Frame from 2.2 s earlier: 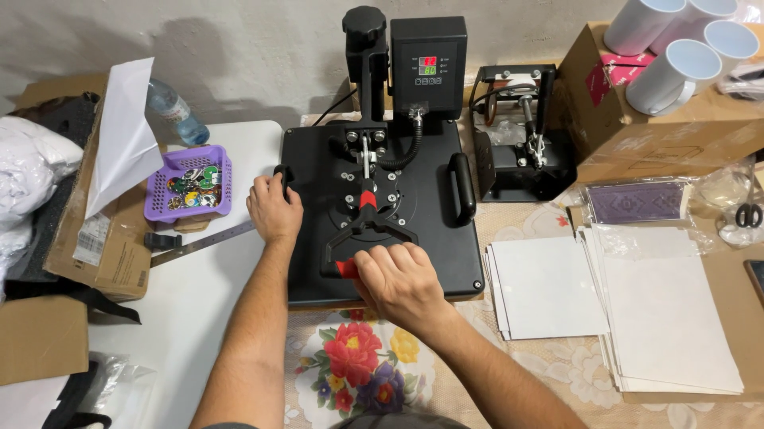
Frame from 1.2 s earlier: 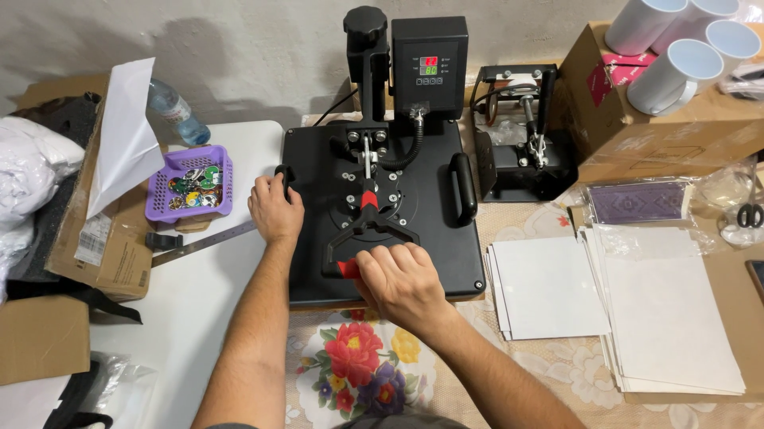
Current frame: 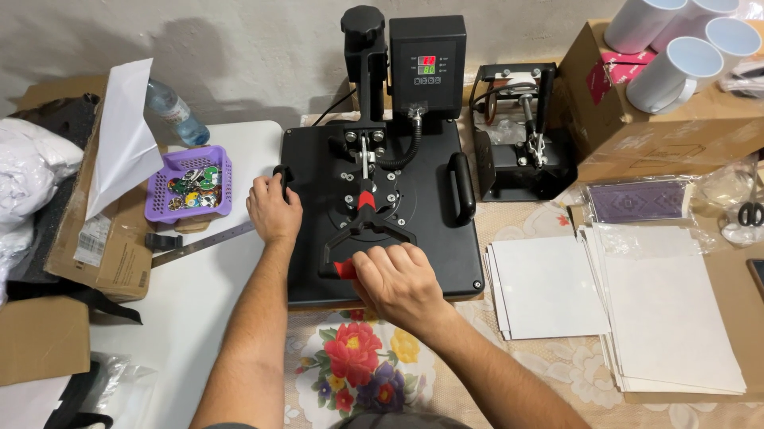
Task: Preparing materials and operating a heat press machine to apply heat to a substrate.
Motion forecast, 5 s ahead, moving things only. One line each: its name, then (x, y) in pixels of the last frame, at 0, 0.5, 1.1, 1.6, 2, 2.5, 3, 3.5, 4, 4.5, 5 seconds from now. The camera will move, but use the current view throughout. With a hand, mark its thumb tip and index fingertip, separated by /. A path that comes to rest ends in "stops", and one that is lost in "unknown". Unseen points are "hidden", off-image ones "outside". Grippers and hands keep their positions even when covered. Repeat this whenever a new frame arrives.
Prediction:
left hand: (285, 191)/(279, 178) (285, 191)/(279, 178) (285, 191)/(279, 179) (285, 191)/(279, 178) (285, 191)/(279, 179) (285, 191)/(279, 179) (285, 192)/(276, 176) (284, 192)/(263, 169) (285, 192)/(274, 175) (285, 192)/(275, 175) (285, 193)/(268, 170)

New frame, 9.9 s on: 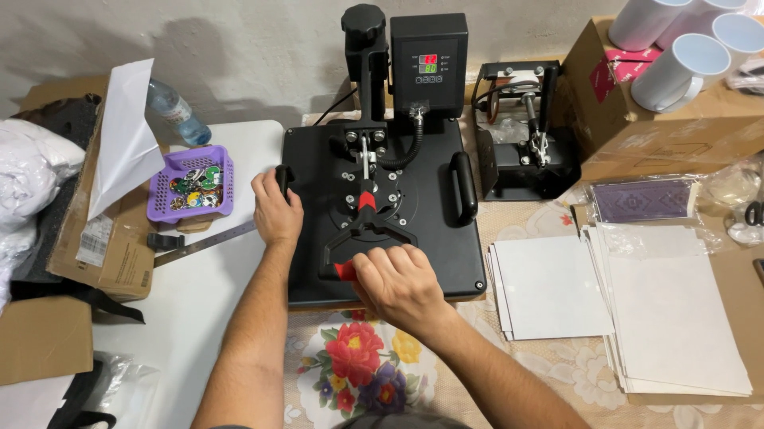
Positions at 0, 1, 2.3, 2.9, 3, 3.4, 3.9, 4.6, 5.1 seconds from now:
right hand: (354, 269)/(362, 263) (351, 268)/(355, 253) (352, 264)/(356, 252) (351, 256)/(355, 224) (352, 254)/(357, 223) (353, 249)/(354, 221) (347, 246)/(348, 223) (353, 252)/(357, 223) (355, 243)/(354, 217)

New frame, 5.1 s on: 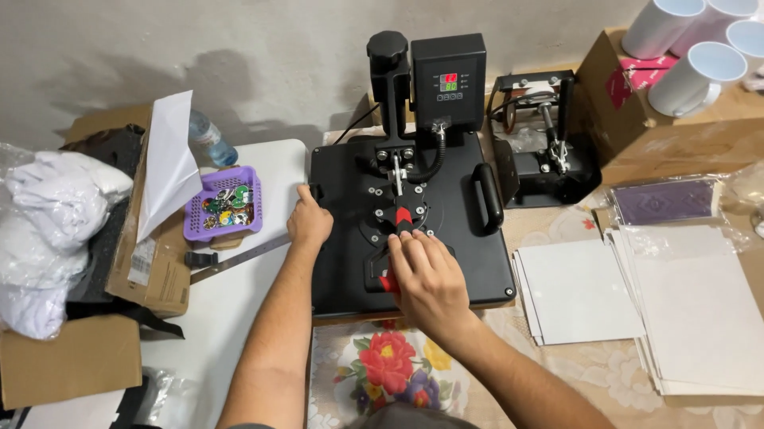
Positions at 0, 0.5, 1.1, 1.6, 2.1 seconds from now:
right hand: (393, 261)/(392, 236) (398, 260)/(395, 237) (406, 274)/(402, 261) unknown

